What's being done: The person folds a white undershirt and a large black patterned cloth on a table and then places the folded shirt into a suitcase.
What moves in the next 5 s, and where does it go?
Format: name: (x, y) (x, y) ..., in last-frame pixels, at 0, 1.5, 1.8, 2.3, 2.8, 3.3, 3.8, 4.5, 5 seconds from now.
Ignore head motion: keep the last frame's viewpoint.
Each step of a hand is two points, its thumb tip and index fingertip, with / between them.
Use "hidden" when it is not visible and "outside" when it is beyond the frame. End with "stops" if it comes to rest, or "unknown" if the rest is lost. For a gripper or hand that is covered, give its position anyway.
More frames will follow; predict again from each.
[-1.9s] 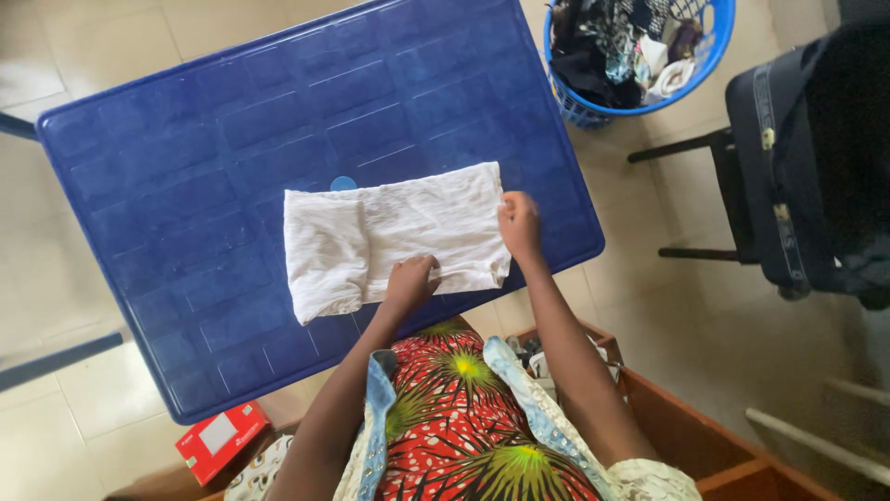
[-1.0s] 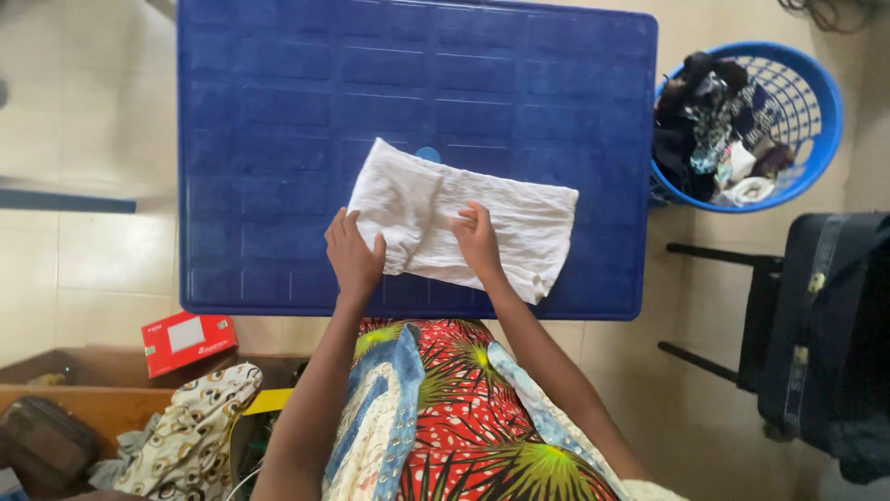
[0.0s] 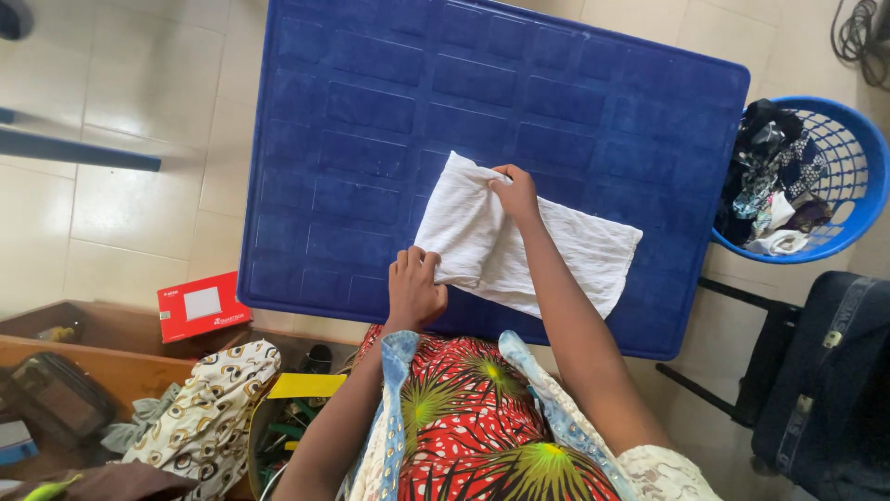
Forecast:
white undershirt: (512, 250) (544, 257) (544, 255) (549, 265) (539, 261) (519, 250) stops
left hand: (436, 286)/(437, 264) (445, 258)/(426, 242) (417, 283)/(429, 257) (447, 270)/(440, 250) (413, 230)/(422, 219) (389, 233)/(383, 221) (402, 222)/(393, 201) (394, 264)/(406, 247) (444, 291)/(449, 277)
right hand: (490, 182)/(492, 171) (498, 266)/(516, 247) (500, 261)/(499, 255) (480, 264)/(505, 243) (420, 253)/(447, 205) (464, 239)/(467, 204) (438, 285)/(455, 254) (460, 290)/(458, 272) (462, 291)/(467, 259)

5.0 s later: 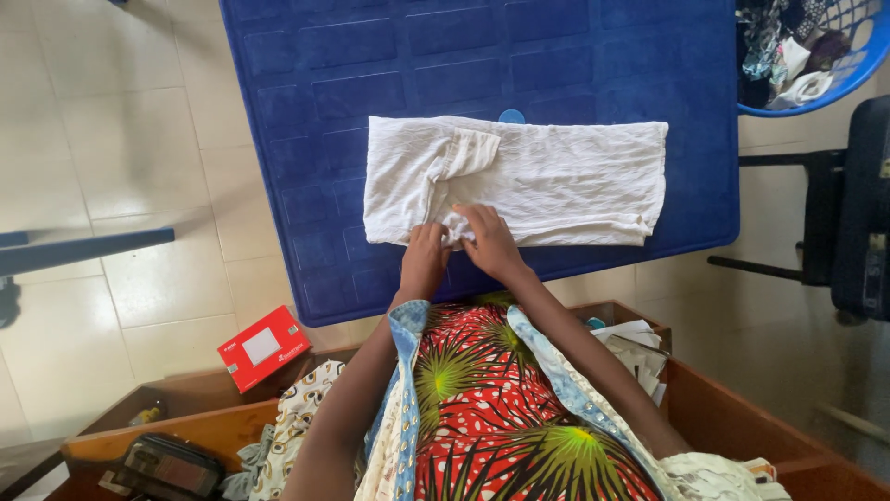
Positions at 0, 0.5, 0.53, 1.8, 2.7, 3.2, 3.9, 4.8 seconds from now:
white undershirt: (512, 181) (524, 188) (525, 188) (542, 187) stops
left hand: (446, 248)/(446, 232) (456, 227)/(450, 219) (456, 226)/(450, 220) (510, 256)/(510, 218) (498, 237)/(501, 203) (396, 212)/(364, 201) (431, 216)/(410, 178) (459, 231)/(447, 183)
right hand: (462, 241)/(456, 208) (491, 229)/(502, 225) (491, 228)/(502, 224) (654, 236)/(659, 227) (668, 235)/(691, 212) (465, 240)/(466, 227) (442, 220)/(452, 213) (464, 191)/(440, 187)

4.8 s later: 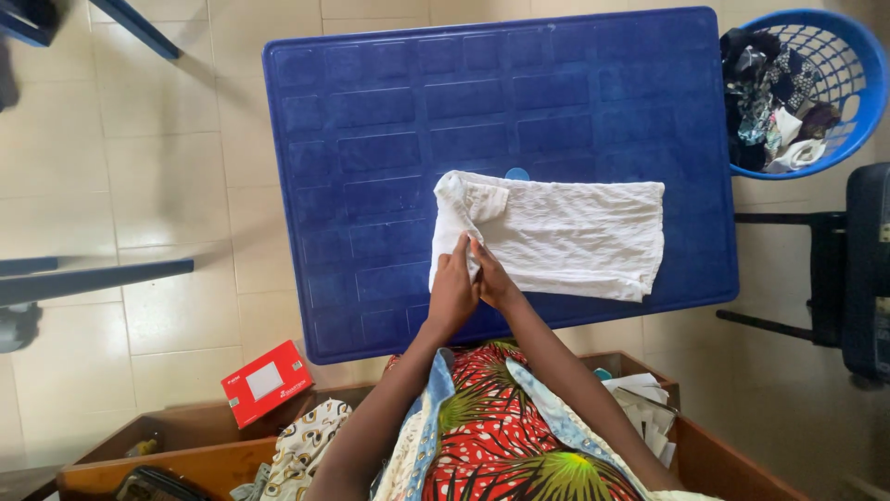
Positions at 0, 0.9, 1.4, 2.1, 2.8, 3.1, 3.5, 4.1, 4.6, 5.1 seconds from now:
white undershirt: (548, 237) (572, 240) (570, 234) (573, 235) (577, 236) (572, 234) (573, 230) (571, 232) (566, 227) (563, 229)
left hand: (472, 280)/(462, 234) (489, 205)/(480, 199) (493, 199)/(476, 199) (484, 228)/(470, 231) (483, 229)/(476, 225) (458, 259)/(454, 233) (461, 243)/(464, 234) (501, 259)/(513, 237) (504, 258)/(513, 224) (472, 234)/(446, 227)
right hand: (479, 240)/(455, 235) (514, 258)/(497, 260) (526, 271)/(537, 264) (553, 287)/(561, 288) (552, 297)/(574, 290) (525, 318)/(549, 301) (519, 321)/(559, 300) (483, 328)/(531, 272) (496, 324)/(524, 272) (499, 319)/(523, 273)

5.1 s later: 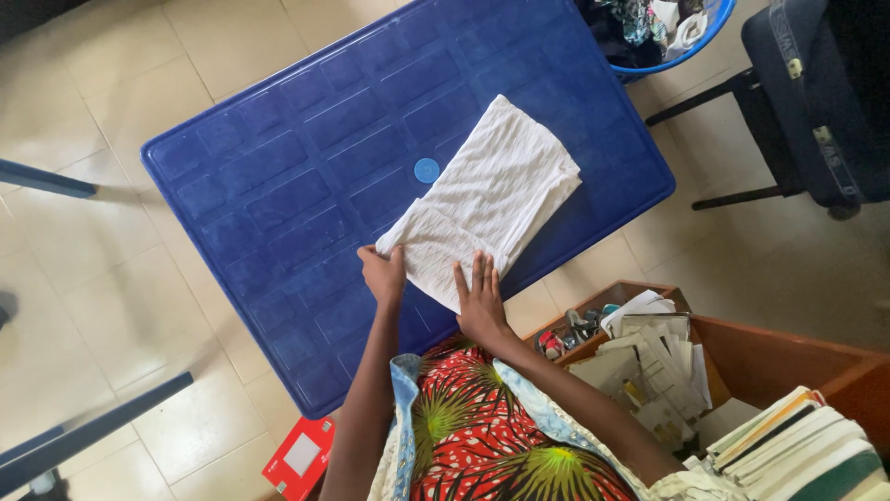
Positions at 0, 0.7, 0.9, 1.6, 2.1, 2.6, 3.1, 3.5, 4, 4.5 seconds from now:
white undershirt: (480, 205) (483, 208) (487, 208) (492, 204) (488, 195) (486, 207) (480, 210) (477, 204) (483, 206) (479, 226)
left hand: (398, 244)/(373, 248) (364, 239)/(380, 213) (373, 267)/(397, 214) (448, 226)/(427, 208) (436, 205)/(416, 206) (436, 272)/(418, 231) (413, 258)/(415, 233) (473, 219)/(459, 187) (465, 212)/(456, 186) (435, 168)/(436, 155)
right hand: (458, 313)/(459, 261) (480, 293)/(467, 249) (498, 285)/(478, 250) (525, 229)/(521, 226) (521, 238)/(542, 221) (506, 284)/(528, 277) (532, 273)/(542, 262) (491, 223)/(504, 188) (501, 217)/(523, 183) (513, 192)/(525, 159)

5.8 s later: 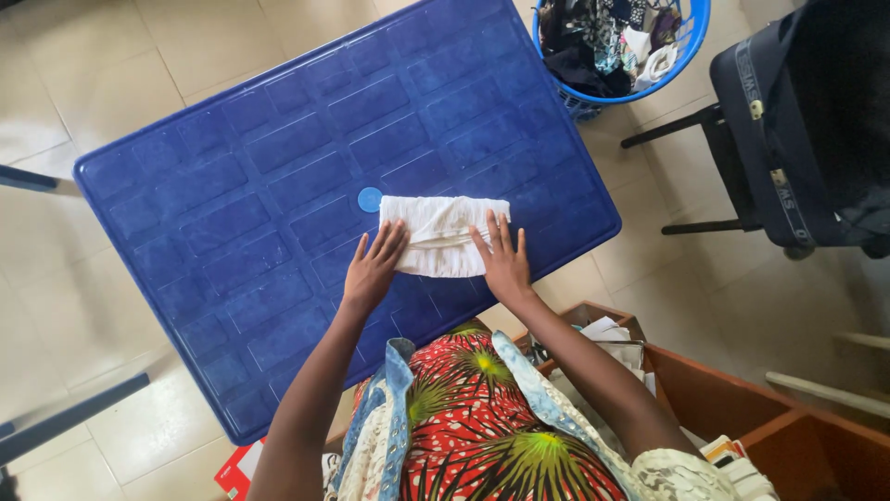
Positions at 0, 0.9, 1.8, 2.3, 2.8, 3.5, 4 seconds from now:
white undershirt: (444, 235) (441, 266) (438, 262) (435, 271) (437, 276) (430, 279) (429, 267)
left hand: (392, 269)/(408, 231) (391, 254)/(376, 237) (388, 282)/(354, 267) (385, 290)/(379, 301) (394, 297)/(400, 294) (386, 273)/(391, 279) (365, 255)/(368, 268)
right hand: (492, 255)/(471, 222) (488, 219)/(496, 217) (499, 258)/(516, 256) (478, 271)/(484, 271) (489, 270)/(494, 248) (476, 246)/(475, 240) (477, 228)/(488, 234)

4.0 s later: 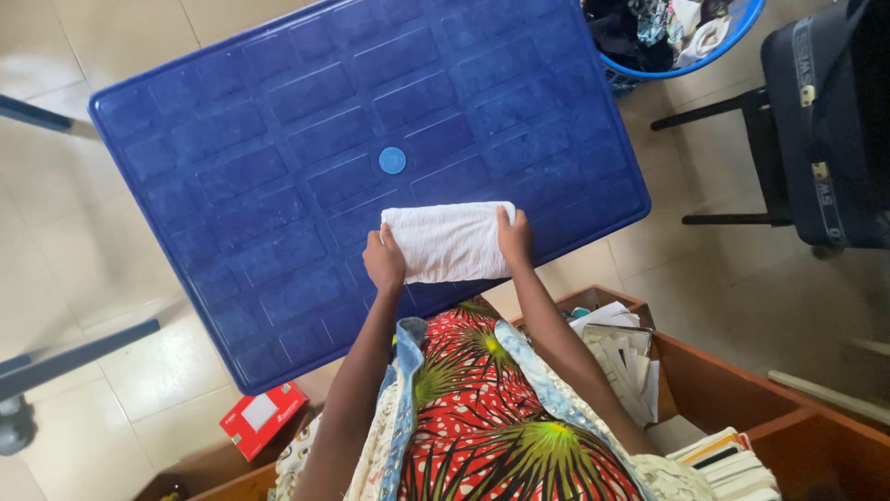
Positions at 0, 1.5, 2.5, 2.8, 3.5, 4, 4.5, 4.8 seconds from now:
white undershirt: (448, 242) (450, 243) (455, 233) (457, 235) (475, 248) (509, 254) (632, 261) (720, 272)
left hand: (384, 225)/(386, 239) (364, 241)/(357, 245) (384, 260)/(383, 259) (413, 244)/(407, 263) (431, 273)/(428, 244) (457, 241)/(455, 246) (604, 235)/(571, 238) (713, 235)/(677, 226)
right hand: (500, 206)/(509, 214) (510, 220)/(523, 208) (523, 260)/(520, 257) (508, 240)/(509, 252) (531, 265)/(530, 239) (555, 254)/(562, 241) (689, 274)/(679, 271) (763, 300)/(750, 291)

